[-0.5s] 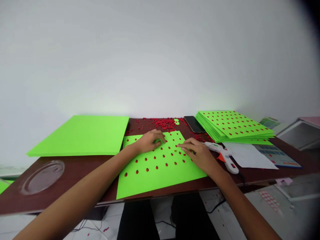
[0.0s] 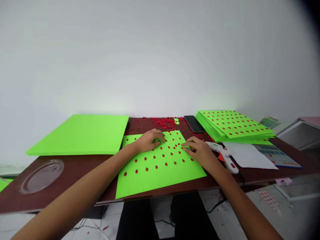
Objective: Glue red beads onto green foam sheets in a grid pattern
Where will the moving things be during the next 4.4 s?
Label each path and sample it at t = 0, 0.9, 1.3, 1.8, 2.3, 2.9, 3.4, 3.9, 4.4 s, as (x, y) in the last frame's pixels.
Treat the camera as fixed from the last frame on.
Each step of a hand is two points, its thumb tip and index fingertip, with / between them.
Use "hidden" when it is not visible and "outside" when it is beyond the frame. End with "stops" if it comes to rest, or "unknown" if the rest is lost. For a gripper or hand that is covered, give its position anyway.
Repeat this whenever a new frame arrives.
white hot glue gun: (223, 153) (211, 151) (160, 178) (157, 180) (157, 180) (161, 183) (168, 179) (169, 180) (172, 180)
right hand: (186, 147)/(183, 147) (202, 163)/(205, 159) (158, 188)/(162, 193) (157, 191)/(157, 193) (158, 188)/(157, 193) (159, 191)/(161, 191) (168, 187)/(171, 192) (169, 185)/(174, 192) (169, 187)/(174, 193)

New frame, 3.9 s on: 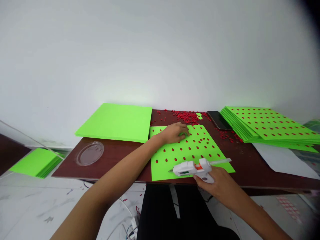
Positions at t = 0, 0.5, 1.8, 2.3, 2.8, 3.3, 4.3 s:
white hot glue gun: (197, 169) (199, 170) (208, 168) (209, 172) (218, 169) (218, 168) (218, 171)
right hand: (196, 174)/(200, 181) (196, 176)/(200, 182) (208, 174)/(210, 180) (207, 177)/(209, 181) (214, 175)/(215, 177) (216, 173)/(216, 178) (214, 176)/(215, 180)

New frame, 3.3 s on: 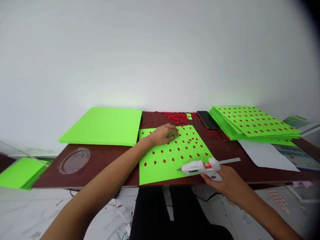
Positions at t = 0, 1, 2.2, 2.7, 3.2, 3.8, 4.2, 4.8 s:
white hot glue gun: (206, 168) (206, 171) (215, 166) (216, 167) (234, 155) (222, 142) (236, 150) (236, 150)
right hand: (204, 173)/(205, 178) (202, 176)/(203, 180) (211, 173)/(212, 174) (211, 173)/(213, 175) (232, 160)/(234, 170) (215, 137)/(215, 139) (191, 140)/(187, 140) (190, 141)/(185, 141)

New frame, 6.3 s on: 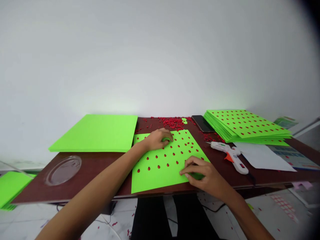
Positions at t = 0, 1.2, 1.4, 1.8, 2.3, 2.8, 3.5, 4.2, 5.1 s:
red teardrop bead: hidden hidden hidden hidden hidden hidden (175, 138) (173, 172) (172, 178)
left hand: (167, 142)/(173, 143) (168, 140)/(172, 143) (165, 138)/(170, 139) (164, 136)/(167, 135) (160, 136)/(166, 136) (158, 138)/(167, 136) stops
right hand: (186, 174)/(181, 176) (178, 130)/(176, 132) (178, 132)/(175, 132) (182, 129)/(176, 127) (176, 132)/(175, 133) (179, 137)/(176, 137) (176, 138)/(174, 138) (175, 171)/(172, 172) (177, 178)/(173, 181)

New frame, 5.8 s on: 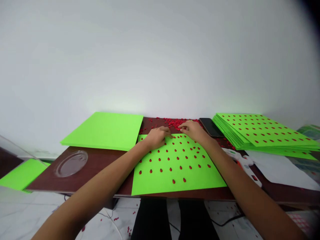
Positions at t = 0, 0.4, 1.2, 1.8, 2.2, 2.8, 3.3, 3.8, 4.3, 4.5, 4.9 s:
red teardrop bead: hidden hidden (176, 143) (169, 153) (164, 182) stops
right hand: (182, 130)/(179, 130) (181, 132)/(179, 132) (182, 144)/(175, 144) (174, 156)/(171, 155) (167, 184)/(165, 182) (166, 185)/(164, 186) (169, 185)/(169, 188) (175, 134)/(172, 134) (178, 130)/(175, 130) (178, 130)/(175, 130) (175, 131)/(173, 130)

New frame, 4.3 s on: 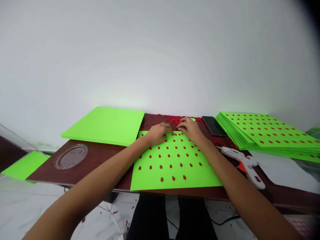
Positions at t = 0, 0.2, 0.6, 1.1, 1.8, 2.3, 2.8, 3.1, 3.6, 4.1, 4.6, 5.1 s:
red teardrop bead: hidden hidden hidden (162, 154) (160, 159) (151, 182) stops
left hand: (162, 135)/(173, 135) (162, 135)/(173, 135) (162, 135)/(173, 135) (169, 136)/(172, 136) (166, 136)/(173, 136) stops
right hand: (180, 127)/(176, 128) (180, 127)/(176, 127) (177, 128)/(174, 127) (165, 151)/(163, 155) (162, 161)/(160, 161) (151, 185)/(152, 183) (153, 182)/(153, 185) (155, 184)/(159, 187) (184, 125)/(183, 125) (179, 130)/(179, 131) (164, 154)/(162, 155) (166, 157)/(165, 156)

